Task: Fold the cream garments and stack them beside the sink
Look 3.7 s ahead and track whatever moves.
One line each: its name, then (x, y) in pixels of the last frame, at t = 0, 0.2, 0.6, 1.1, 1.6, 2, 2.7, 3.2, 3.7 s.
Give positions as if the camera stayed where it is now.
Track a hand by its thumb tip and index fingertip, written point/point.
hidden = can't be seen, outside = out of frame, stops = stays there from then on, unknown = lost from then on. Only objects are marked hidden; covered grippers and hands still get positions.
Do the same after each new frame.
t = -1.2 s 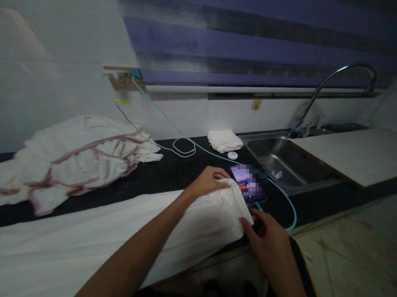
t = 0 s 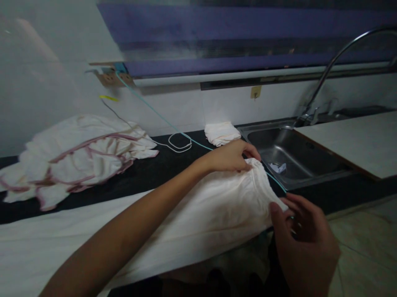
cream trousers with pink trim: (155, 239) (139, 251) (40, 289) (17, 289) (49, 274) (32, 265) (20, 275) (55, 265) (47, 273)
left hand: (249, 169)/(260, 165) (239, 170)/(251, 163) (181, 181)/(194, 167) (143, 198)/(156, 185) (137, 210)/(152, 198) (133, 217)/(146, 203) (160, 219)/(169, 200) (186, 210)/(192, 193) (202, 212)/(203, 191)
right hand: (273, 205)/(287, 195) (262, 207)/(279, 195) (187, 233)/(192, 220) (143, 250)/(134, 247) (141, 253)/(130, 248) (127, 267)/(127, 258) (166, 224)/(171, 200) (192, 215)/(194, 193) (214, 210)/(206, 194)

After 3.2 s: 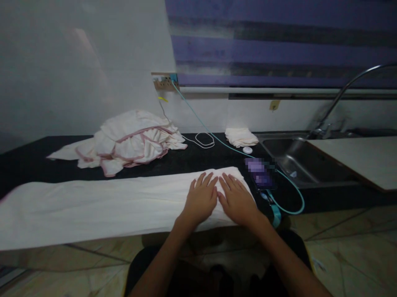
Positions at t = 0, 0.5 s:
left hand: (215, 189)/(218, 179) (231, 190)/(230, 176)
right hand: (220, 194)/(220, 179) (240, 189)/(233, 178)

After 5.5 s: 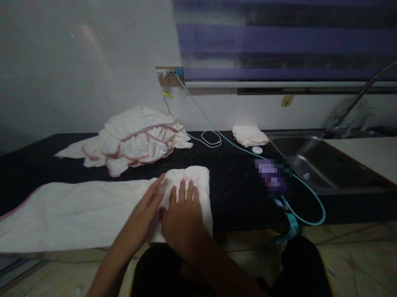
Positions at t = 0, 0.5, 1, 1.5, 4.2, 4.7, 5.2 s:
cream trousers with pink trim: (115, 212) (140, 204) (171, 198) (176, 194) hidden (177, 195) (173, 200)
right hand: (161, 212)/(173, 187) (187, 200)/(192, 181) (226, 200)/(222, 181) (274, 217)/(265, 203) unknown

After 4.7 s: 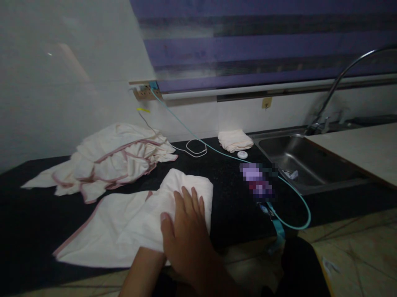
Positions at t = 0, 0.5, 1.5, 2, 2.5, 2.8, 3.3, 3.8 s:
cream trousers with pink trim: (143, 224) (144, 228) (167, 219) (165, 217) (169, 218) stops
right hand: (166, 217)/(174, 194) (159, 228)/(172, 202) (199, 232)/(202, 203) (197, 222)/(203, 195) (197, 221)/(202, 195) (220, 198)/(215, 186) (232, 198)/(244, 220) (238, 188)/(241, 205)

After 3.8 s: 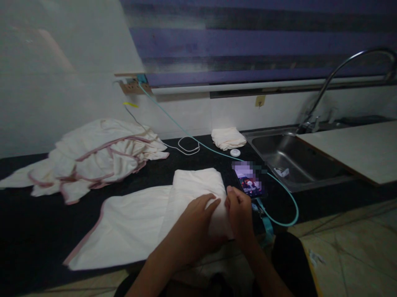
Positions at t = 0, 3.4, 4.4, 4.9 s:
cream trousers with pink trim: (158, 221) (166, 219) (178, 233) (182, 240)
left hand: (220, 236)/(222, 202) (126, 266)/(124, 226) (142, 268)/(178, 237) (168, 256)/(185, 232)
right hand: (229, 187)/(231, 205) (168, 220)/(164, 205) (186, 280)/(178, 242) (217, 246)/(202, 220)

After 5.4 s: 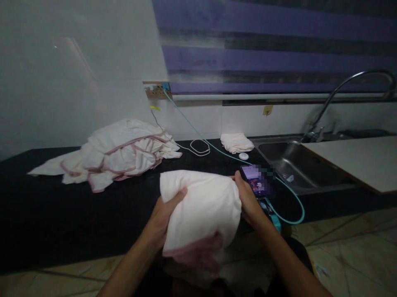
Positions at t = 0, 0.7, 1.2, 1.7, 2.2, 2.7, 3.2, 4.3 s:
cream trousers with pink trim: (201, 214) (198, 215) (194, 225) (193, 232) (238, 144) (236, 141) (238, 141) (235, 139)
left hand: (187, 191)/(187, 189) (188, 196)/(187, 191) (187, 194)/(187, 196) (193, 205)/(190, 197) (230, 132)/(228, 134) (233, 132)/(230, 128) (234, 140)/(235, 135) (192, 166)/(188, 160)
right hand: (235, 175)/(223, 182) (221, 192)/(219, 191) (218, 192)/(217, 192) (214, 206)/(221, 198) (251, 132)/(253, 129) (238, 131)/(239, 127) (233, 138)/(233, 135) (197, 169)/(199, 161)

